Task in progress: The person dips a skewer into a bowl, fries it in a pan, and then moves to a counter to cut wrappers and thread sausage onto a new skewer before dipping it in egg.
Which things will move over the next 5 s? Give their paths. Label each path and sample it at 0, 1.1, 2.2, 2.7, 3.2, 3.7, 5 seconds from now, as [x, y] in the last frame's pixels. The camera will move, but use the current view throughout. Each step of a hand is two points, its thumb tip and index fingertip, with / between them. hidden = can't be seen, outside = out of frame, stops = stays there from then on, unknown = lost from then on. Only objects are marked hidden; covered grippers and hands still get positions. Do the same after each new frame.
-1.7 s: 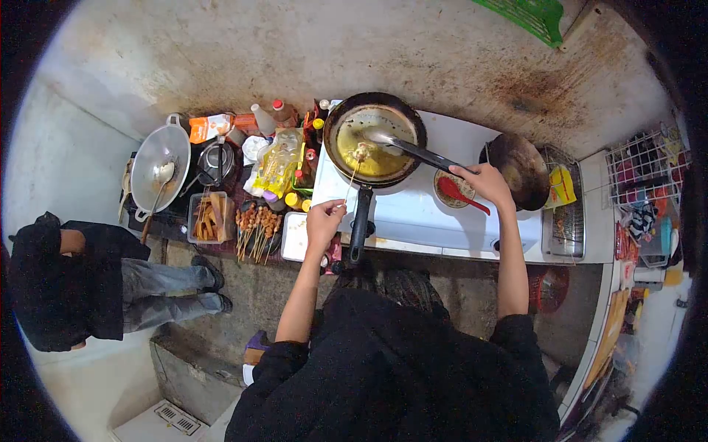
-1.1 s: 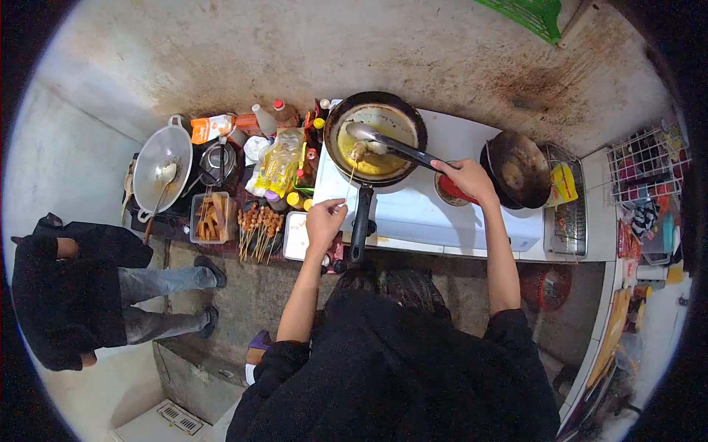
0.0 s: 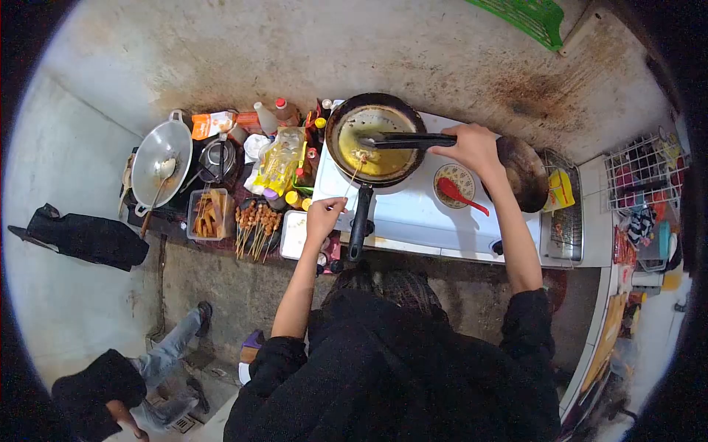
metal tongs with black handles: [407, 140] [411, 141] [458, 153] [458, 154] [459, 156] [436, 168] [427, 150]
left hand: [345, 200]/[343, 206] [345, 200]/[342, 199] [364, 231]/[360, 237] [363, 231]/[362, 235] [364, 231]/[363, 234] [348, 233]/[346, 239] [338, 201]/[344, 201]
right hand: [435, 153]/[448, 137] [441, 160]/[456, 144] [480, 207]/[482, 201] [479, 207]/[481, 202] [480, 207]/[480, 203] [465, 202]/[469, 216] [458, 167]/[479, 191]

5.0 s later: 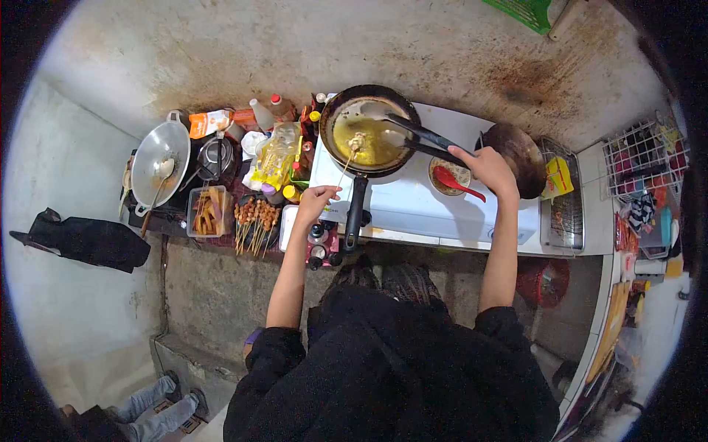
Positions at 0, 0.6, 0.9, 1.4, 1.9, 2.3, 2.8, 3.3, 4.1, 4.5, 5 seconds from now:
right hand: [450, 151]/[473, 176] [442, 149]/[466, 175] [440, 150]/[467, 175] [445, 150]/[470, 175] [447, 147]/[472, 170] [448, 146]/[470, 172] [443, 154]/[467, 178] [445, 156]/[467, 179] [444, 159]/[458, 179] stops

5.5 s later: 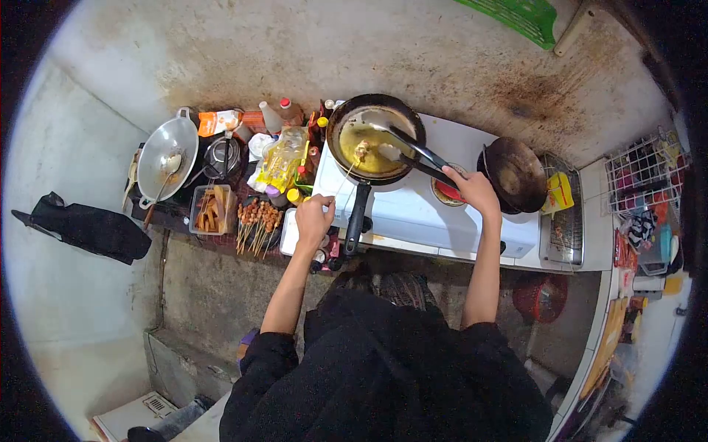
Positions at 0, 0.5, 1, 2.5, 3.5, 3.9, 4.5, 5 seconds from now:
metal tongs with black handles: [414, 152] [411, 153] [401, 142] [413, 158] [414, 156] [420, 143] [428, 144] [405, 137]
egg-coated skewer: [360, 156] [359, 156] [360, 157] [352, 150] [353, 120] [359, 126] [366, 135] [365, 149]
left hand: [331, 203]/[330, 200] [335, 200]/[334, 197] [336, 201]/[335, 198] [339, 197]/[337, 199] [329, 178]/[327, 178] [338, 184]/[339, 183] [349, 193]/[352, 193] [347, 200]/[352, 202]
right hand: [445, 169]/[457, 190] [444, 170]/[457, 195] [434, 160]/[457, 184] [444, 173]/[457, 194] [444, 173]/[444, 195] [449, 167]/[441, 189] [459, 170]/[454, 195] [439, 162]/[452, 189]

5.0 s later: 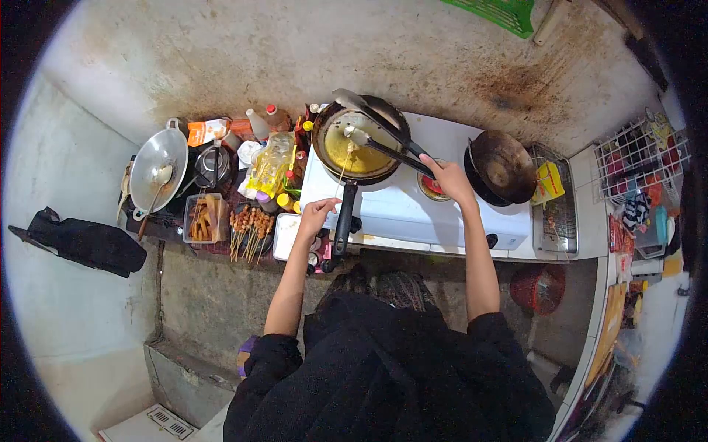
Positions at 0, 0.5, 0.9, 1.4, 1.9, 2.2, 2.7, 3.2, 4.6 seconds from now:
metal tongs with black handles: [387, 135] [372, 129] [370, 118] [422, 145] [539, 194] [584, 260] [578, 243] [579, 235] [585, 248]
left hand: [334, 200]/[339, 202] [333, 204]/[339, 205] [333, 202]/[339, 205] [320, 197]/[323, 195] [468, 270]/[474, 264] [516, 297]/[522, 293] [541, 312]/[541, 310] [569, 273]/[568, 273] [613, 343]/[615, 341]
right hand: [422, 157]/[437, 184] [404, 143]/[429, 163] [411, 137]/[436, 155] [450, 183]/[459, 181] [535, 239]/[539, 237] [575, 280]/[579, 284] [574, 256]/[581, 258] [572, 250]/[581, 248] [608, 357]/[606, 358]

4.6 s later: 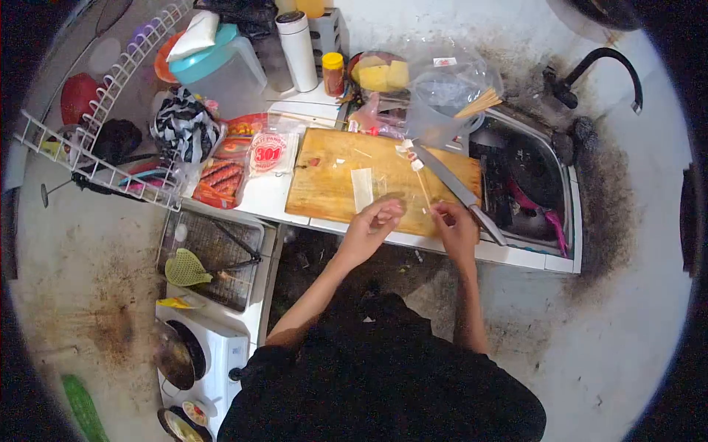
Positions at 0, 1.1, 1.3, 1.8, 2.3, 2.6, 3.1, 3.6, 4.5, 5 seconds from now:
long steel knife: [460, 192] [454, 188] [458, 187] [467, 190] [379, 217] [374, 217] [371, 215] [370, 213] [372, 229] [378, 254]
left hand: [396, 220]/[397, 205] [321, 175]/[317, 155] [356, 194]/[354, 167] [363, 208]/[358, 173] stops
right hand: [431, 214]/[434, 210] [473, 217]/[480, 206] [474, 218]/[482, 197] [494, 239]/[493, 217] [388, 278]/[399, 246] [378, 279]/[387, 244] [369, 283]/[377, 243] [374, 275]/[377, 233] [381, 293]/[383, 252] [391, 323]/[391, 282]

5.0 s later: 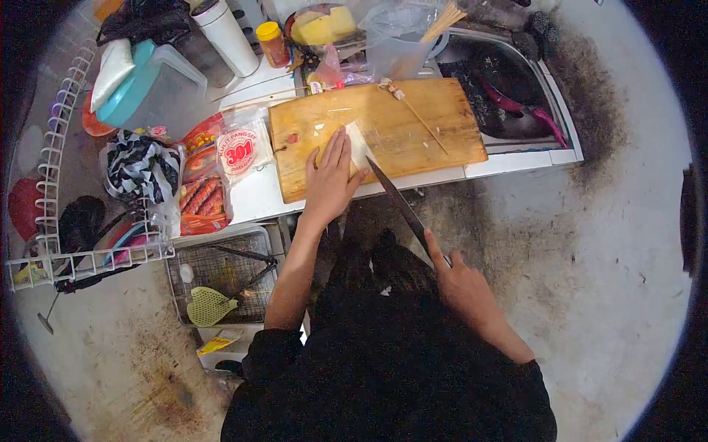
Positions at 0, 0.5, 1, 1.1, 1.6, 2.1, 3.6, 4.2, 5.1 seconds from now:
long steel knife: [403, 207] [383, 167] [468, 130] [465, 118] [445, 110] [456, 120] stops
small sausage piece: [292, 138] [292, 138] [292, 138] [289, 140] [353, 143] [370, 152] [367, 147] [365, 144] [361, 133]
narrow wonton wrapper strip: hidden hidden [372, 149] [372, 149] [372, 149] [372, 149] [365, 144] [361, 138] [363, 128]
right hand: [444, 271]/[430, 229] [421, 220]/[406, 177] [485, 168]/[486, 147] [489, 158]/[487, 137] [470, 136]/[463, 118] [439, 143]/[437, 129] [375, 147]/[375, 140] [376, 148]/[372, 140] [371, 134]/[367, 127]

